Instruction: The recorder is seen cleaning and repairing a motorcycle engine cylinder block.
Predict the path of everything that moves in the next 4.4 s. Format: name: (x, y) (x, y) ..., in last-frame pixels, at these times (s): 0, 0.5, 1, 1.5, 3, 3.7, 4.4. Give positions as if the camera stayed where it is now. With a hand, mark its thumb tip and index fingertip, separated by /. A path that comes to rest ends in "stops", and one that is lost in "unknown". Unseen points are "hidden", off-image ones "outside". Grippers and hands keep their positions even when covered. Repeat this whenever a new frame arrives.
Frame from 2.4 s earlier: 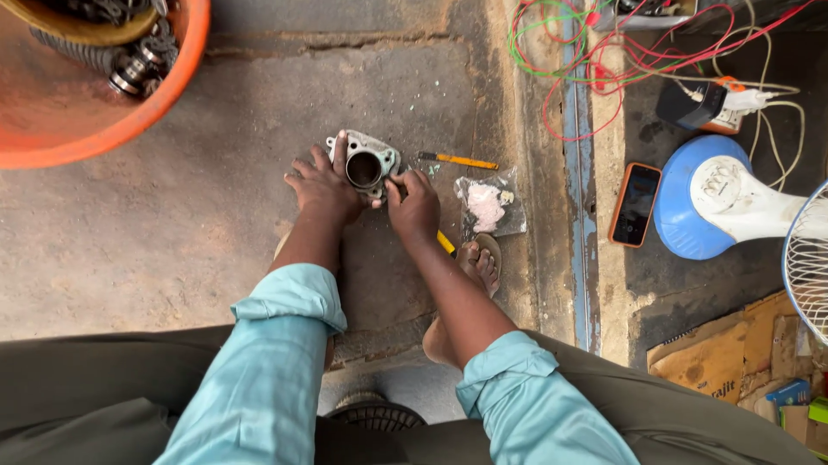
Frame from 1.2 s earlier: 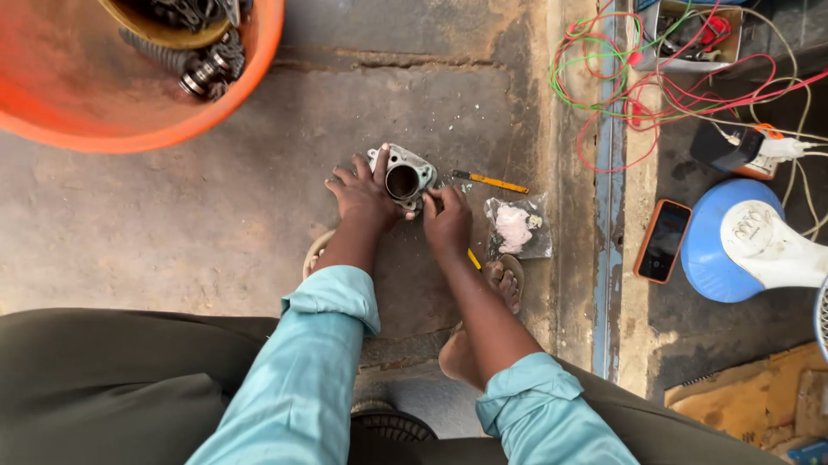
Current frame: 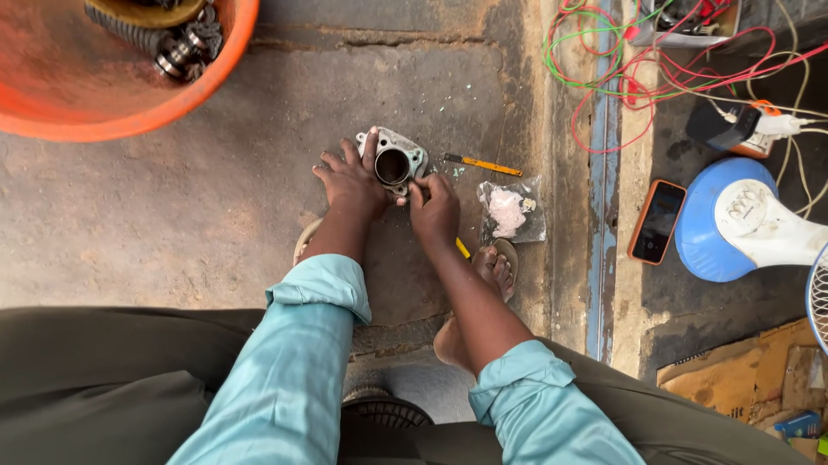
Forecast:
large yellow and black utility knife: (462, 248) (463, 249) (464, 248) (467, 246) (442, 231) (443, 229) (447, 170)
right hand: (412, 184)/(420, 184) (415, 185)/(422, 186) (413, 186)/(421, 186) (412, 189)/(420, 188) (435, 181)/(435, 181) (435, 185)/(434, 182) (433, 166)/(438, 160)

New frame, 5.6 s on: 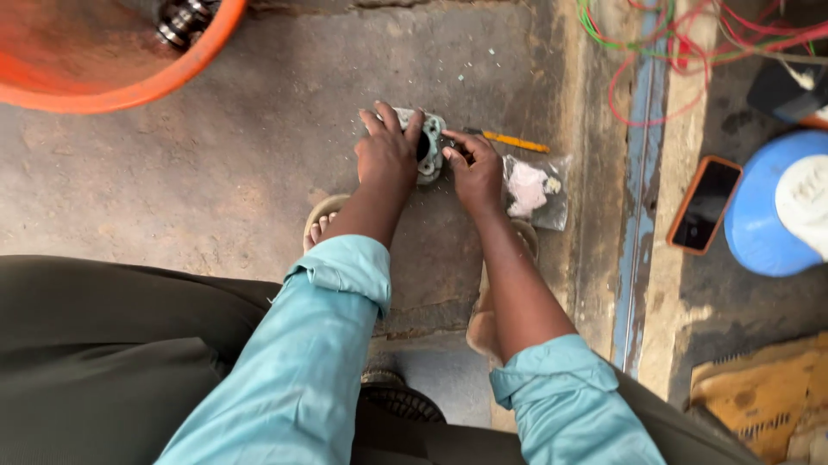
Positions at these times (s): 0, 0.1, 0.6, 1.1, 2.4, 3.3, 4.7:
large yellow and black utility knife: (458, 151) (456, 148) (495, 200) (499, 202) (505, 215) (496, 226) (504, 211)
left hand: (408, 150)/(416, 107) (408, 148)/(417, 108) (409, 120)/(408, 114) (397, 107)/(396, 111) (389, 117)/(394, 110) stops
right hand: (444, 151)/(446, 131) (442, 149)/(441, 129) (434, 150)/(435, 134) (435, 155)/(435, 140) (438, 163)/(440, 154) (435, 170)/(437, 161) (434, 171)/(436, 164)

